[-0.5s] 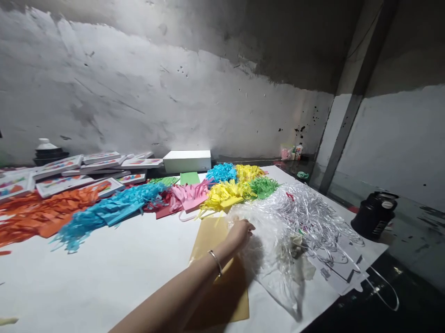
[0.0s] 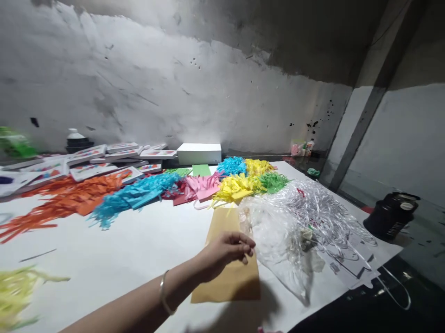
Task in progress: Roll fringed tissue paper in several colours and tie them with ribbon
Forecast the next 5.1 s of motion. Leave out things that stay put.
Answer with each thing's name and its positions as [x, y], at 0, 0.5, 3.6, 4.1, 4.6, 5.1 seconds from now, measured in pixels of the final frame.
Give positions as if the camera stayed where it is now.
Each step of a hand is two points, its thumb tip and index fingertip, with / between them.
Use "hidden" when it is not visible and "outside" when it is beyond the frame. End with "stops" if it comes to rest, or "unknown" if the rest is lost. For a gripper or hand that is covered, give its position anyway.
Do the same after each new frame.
stack of red fringed tissue: [178, 194] [178, 194] [111, 205] [97, 263] outside outside
left hand: [254, 248]/[252, 249] outside [107, 147]/[117, 167] unknown

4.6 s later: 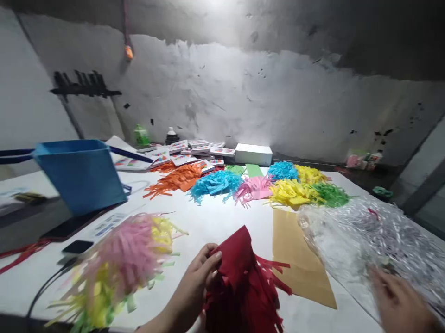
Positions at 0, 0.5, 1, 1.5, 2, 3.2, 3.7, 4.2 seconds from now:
stack of red fringed tissue: [240, 282] [244, 286] [248, 289] [248, 288] [249, 285] [189, 239] [245, 169] [249, 185]
left hand: [226, 250]/[221, 251] [226, 292]/[226, 281] [230, 289]/[231, 285] [232, 287]/[233, 281] [236, 283]/[239, 279] [190, 195]/[186, 199] [251, 170]/[250, 167] [279, 266]/[287, 269]

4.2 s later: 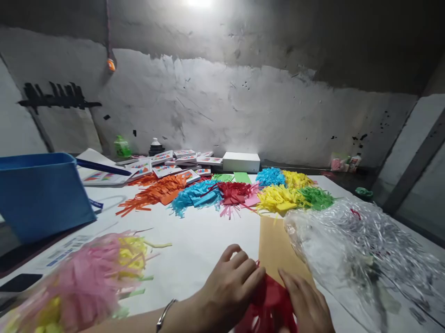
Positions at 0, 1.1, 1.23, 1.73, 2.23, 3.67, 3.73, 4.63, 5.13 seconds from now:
red fringed tissue sheets: [268, 305] [281, 298] [247, 302] [240, 316] [238, 310] [235, 310] [235, 310] [232, 322] outside
red fringed tissue tassel: hidden hidden hidden hidden hidden outside outside [238, 312] [234, 324]
left hand: [259, 282]/[268, 285] [229, 313]/[234, 311] [198, 297]/[202, 292] outside outside outside outside [232, 306]/[236, 295] [216, 313]/[216, 325]
right hand: [283, 303]/[275, 276] [324, 322]/[298, 282] outside/[260, 305] outside/[277, 323] outside outside outside [246, 310]/[238, 310] [254, 316]/[249, 327]

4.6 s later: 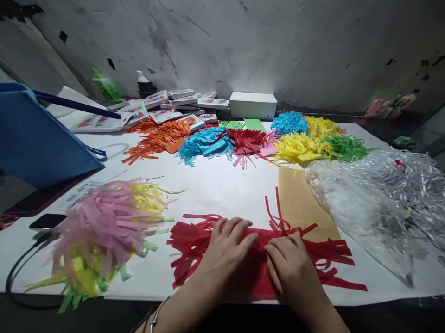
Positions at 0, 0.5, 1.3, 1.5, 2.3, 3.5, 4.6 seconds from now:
red fringed tissue sheets: [257, 264] [255, 276] stops
red fringed tissue tassel: [259, 250] [255, 258] [251, 253] [255, 260] [252, 253] [259, 254] [255, 251]
left hand: [252, 244]/[255, 236] [237, 248]/[237, 256] [248, 253]/[246, 257] [242, 257]/[242, 261] [245, 251]/[245, 254] [253, 250]/[246, 253] [243, 251]/[248, 252]
right hand: [267, 251]/[259, 249] [277, 256]/[270, 261] [263, 256]/[253, 257] [276, 261]/[266, 263] [258, 255]/[254, 256] [268, 259]/[259, 257] [263, 251]/[257, 246]

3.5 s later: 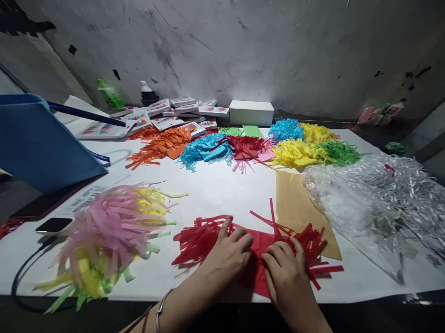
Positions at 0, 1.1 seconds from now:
left hand: [251, 252]/[245, 255] [242, 253]/[247, 254]
right hand: [266, 260]/[258, 258] [261, 253]/[255, 248]

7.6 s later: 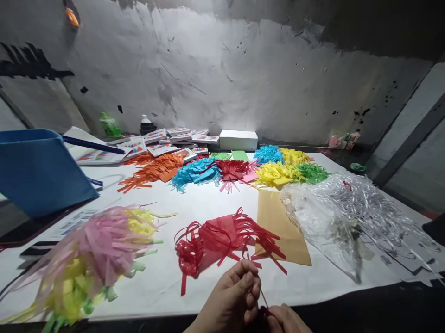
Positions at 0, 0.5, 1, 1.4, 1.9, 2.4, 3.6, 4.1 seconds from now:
red fringed tissue tassel: [264, 317] [241, 329] [239, 328] [239, 323] [238, 327] [240, 330] outside hidden
left hand: [255, 274]/[258, 277] [236, 283]/[238, 288] [236, 293]/[239, 284] [235, 299]/[237, 302] [240, 297]/[241, 308] [241, 301]/[240, 311] [239, 306]/[238, 321] [221, 323]/outside

